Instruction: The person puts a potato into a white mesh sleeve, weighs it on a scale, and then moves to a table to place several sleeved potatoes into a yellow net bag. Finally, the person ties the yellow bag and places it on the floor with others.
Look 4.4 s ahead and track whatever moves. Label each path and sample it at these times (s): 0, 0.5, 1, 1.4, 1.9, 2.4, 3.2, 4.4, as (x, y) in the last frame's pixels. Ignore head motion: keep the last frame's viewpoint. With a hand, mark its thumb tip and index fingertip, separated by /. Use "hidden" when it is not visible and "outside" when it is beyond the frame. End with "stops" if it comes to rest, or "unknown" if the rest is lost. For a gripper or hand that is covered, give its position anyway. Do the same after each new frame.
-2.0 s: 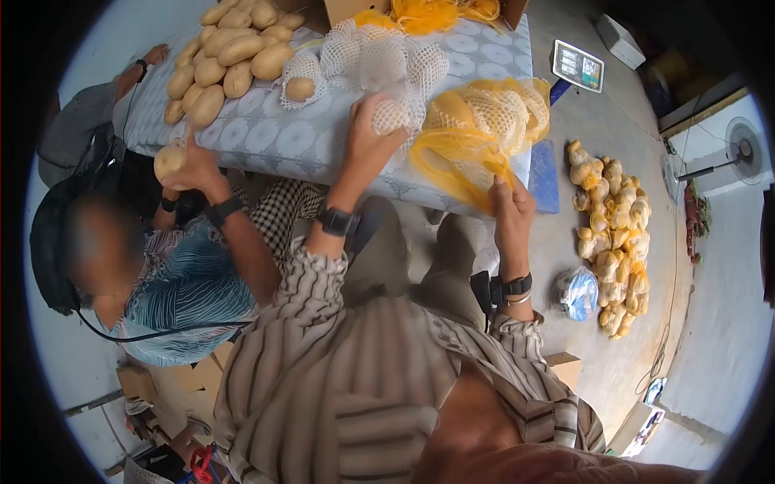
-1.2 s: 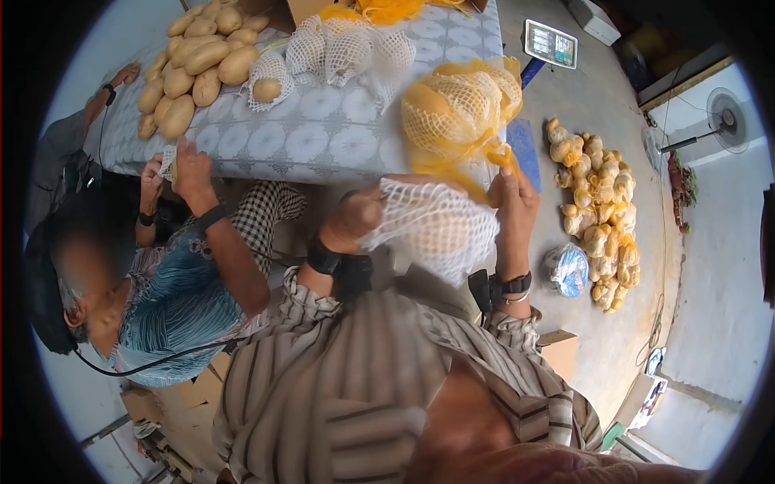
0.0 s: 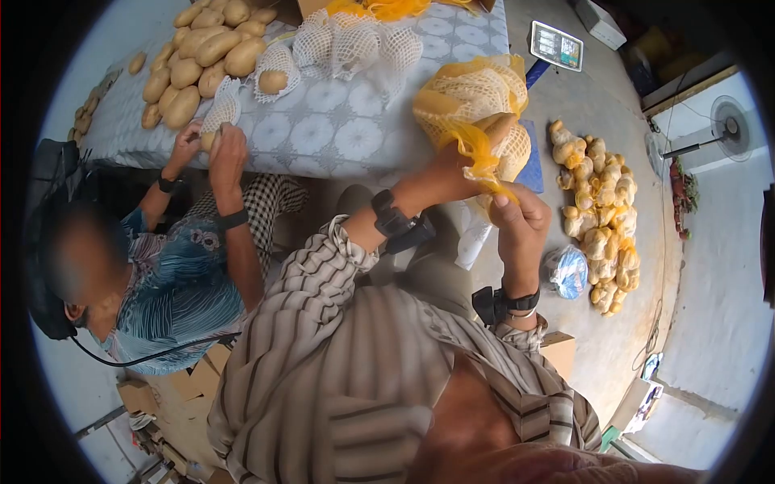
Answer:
filled yellow net bag: (475, 115) (469, 103) (464, 101) (466, 102) (466, 100) (463, 104) (468, 98) (491, 106)
potato in white mesh sleeve: (275, 74) (275, 74) (275, 74) (276, 60) (283, 70) (409, 185) (482, 143) hidden
left hand: (506, 178)/(514, 119) (481, 169)/(491, 148) (474, 172)/(486, 145) (313, 65)/(288, 41) (295, 85)/(272, 53) (375, 193)/(405, 144) (486, 163)/(486, 122) (521, 125)/(529, 92)
right hand: (496, 197)/(490, 183) (508, 188)/(495, 185) (502, 158)/(493, 158) (490, 161)/(482, 157) (491, 160)/(482, 157) (506, 160)/(492, 162) (505, 174)/(503, 158) (521, 199)/(509, 182)

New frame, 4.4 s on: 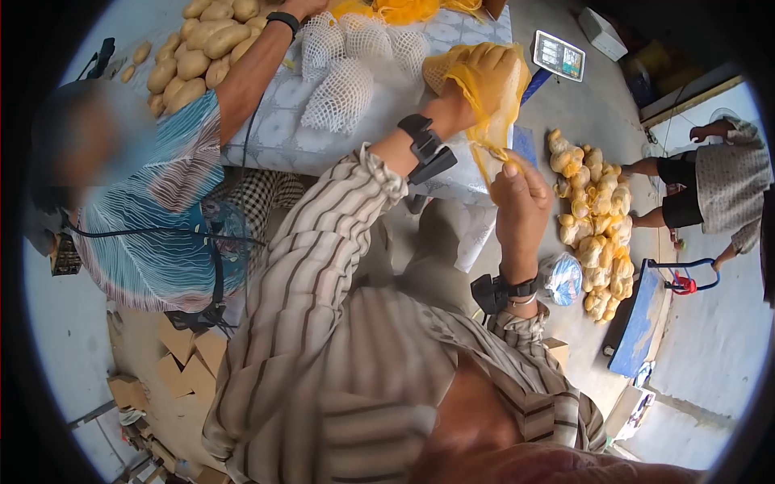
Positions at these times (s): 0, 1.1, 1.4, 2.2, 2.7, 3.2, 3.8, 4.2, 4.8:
filled yellow net bag: (481, 87) (482, 76) (479, 73) (474, 75) (473, 73) (475, 68) (471, 69) (463, 71) (462, 83)
potato in white mesh sleeve: (338, 97) (338, 97) (338, 97) (351, 75) (433, 149) (455, 124) (466, 113) (450, 97) (441, 111)
left hand: (510, 107)/(516, 78) (500, 89)/(511, 65) (493, 97)/(504, 67) (368, 92)/(355, 57) (430, 151)/(453, 122) (452, 104)/(473, 103) (474, 127)/(484, 109) (446, 99)/(447, 75) (412, 66)/(416, 58)
right hand: (508, 169)/(498, 155) (496, 146)/(486, 145) (494, 143)/(482, 141) (496, 142)/(483, 139) (505, 143)/(491, 136) (510, 154)/(498, 145) (491, 148)/(478, 146) (482, 148)/(468, 149) (473, 149)/(461, 151)

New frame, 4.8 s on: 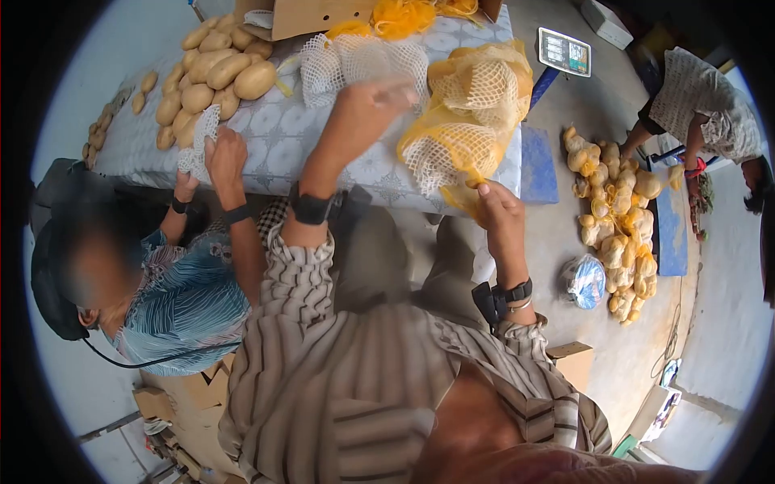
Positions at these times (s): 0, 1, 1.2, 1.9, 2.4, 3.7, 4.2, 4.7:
filled yellow net bag: (470, 111) (472, 113) (472, 112) (470, 110) (480, 95) (467, 95) (465, 97) (459, 99)
potato in white mesh sleeve: (363, 60) (375, 76) (367, 79) (427, 223) (478, 192) (445, 104) (443, 106) (423, 115)
left hand: (413, 105)/(417, 92) (380, 108)/(383, 73) (376, 103)/(366, 69) (412, 231)/(435, 177) (472, 198)/(496, 142) (434, 128)/(419, 78) (428, 128)/(414, 93) (389, 120)/(365, 96)
right hand: (486, 185)/(473, 186) (483, 187)/(473, 184) (484, 186)/(473, 183) (503, 182)/(487, 179) (531, 182)/(520, 166) (481, 185)/(469, 179) (483, 186)/(471, 179) (472, 184)/(462, 179)

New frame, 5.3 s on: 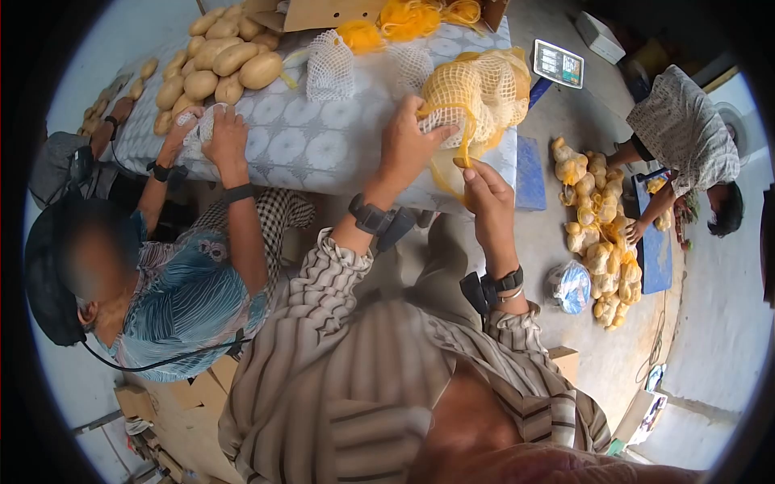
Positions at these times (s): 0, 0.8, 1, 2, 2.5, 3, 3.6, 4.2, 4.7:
potato in white mesh sleeve: (329, 67) (329, 67) (329, 67) (335, 67) (385, 172) (458, 166) (478, 122) (472, 141) (472, 141)
left hand: (455, 129)/(424, 104) (454, 180)/(443, 162) (447, 171)/(440, 157) (347, 79)/(330, 51) (358, 179)/(383, 145) (458, 182)/(458, 133) (463, 140)/(467, 95) (401, 143)/(397, 114) (424, 150)/(418, 143)
right hand: (469, 172)/(460, 163) (444, 152)/(435, 149) (440, 150)/(432, 148) (443, 153)/(437, 146) (450, 149)/(443, 143) (496, 156)/(487, 141) (458, 183)/(457, 155) (462, 166)/(454, 154) (470, 174)/(459, 166)

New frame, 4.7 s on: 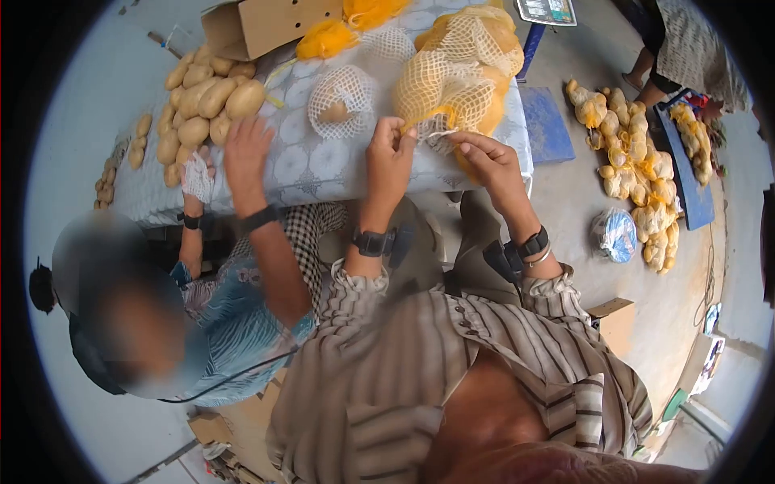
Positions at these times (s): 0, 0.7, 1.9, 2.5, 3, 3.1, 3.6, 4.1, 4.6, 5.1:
filled yellow net bag: (460, 79) (472, 90) (616, 235) (558, 193) (536, 209) (521, 224) (525, 232) stops
potato in white mesh sleeve: (424, 87) (478, 118) hidden hidden hidden hidden hidden hidden hidden hidden
potato in white mesh sleeve: (467, 111) (502, 125) hidden hidden hidden hidden hidden hidden hidden hidden
bare potato: hidden hidden hidden hidden hidden hidden hidden (261, 136) (261, 136) (294, 144)
left hand: (415, 133)/(408, 128) (508, 190)/(512, 186) (621, 250)/(649, 220) (579, 225)/(585, 206) (563, 246)/(567, 229) (564, 246)/(567, 231) (567, 253)/(571, 241) (581, 253)/(586, 245) (429, 147)/(434, 133) (317, 138)/(282, 122)
right hand: (466, 148)/(453, 141) (498, 156)/(482, 170) (667, 230)/(657, 228) (587, 208)/(581, 210) (549, 258)/(547, 262) (547, 266)/(544, 269) (569, 249)/(569, 248) (586, 213)/(581, 208) (533, 144)/(524, 141) (472, 147)/(467, 137)

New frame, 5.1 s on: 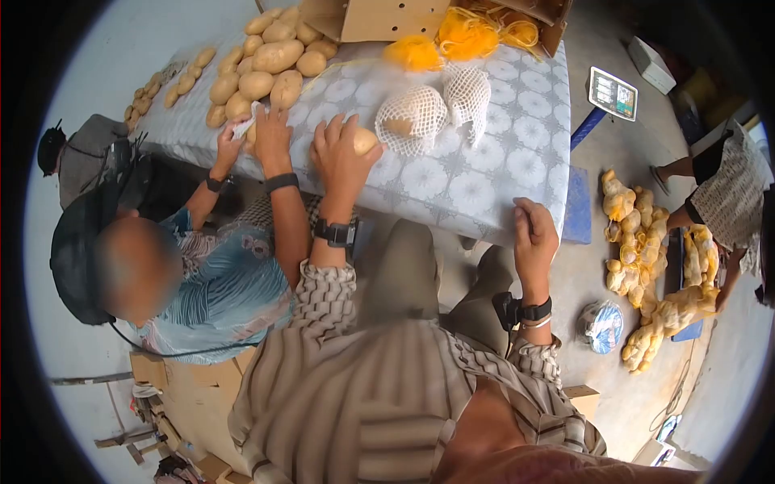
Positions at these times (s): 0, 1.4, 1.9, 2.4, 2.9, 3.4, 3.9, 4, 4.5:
bare potato: (358, 143) hidden (357, 115) stops
empty yellow net bag: (413, 53) (417, 53) (465, 67) (496, 213) (492, 218) (502, 228) (475, 245) (471, 249) (486, 251)
left hand: (382, 147)/(356, 116) (443, 65)/(430, 64) (464, 90)/(465, 82) (478, 222)/(477, 214) (454, 220)/(461, 207) (485, 245)/(486, 244) (470, 230)/(472, 249) (466, 231)/(468, 249) (485, 260)/(487, 244)
right hand: (524, 213)/(522, 202) (528, 217)/(526, 205) (527, 215)/(526, 203) (510, 230)/(510, 216) (547, 224)/(532, 219) (531, 236)/(528, 213) (498, 246)/(495, 232) (497, 245)/(490, 235) (513, 242)/(514, 238)

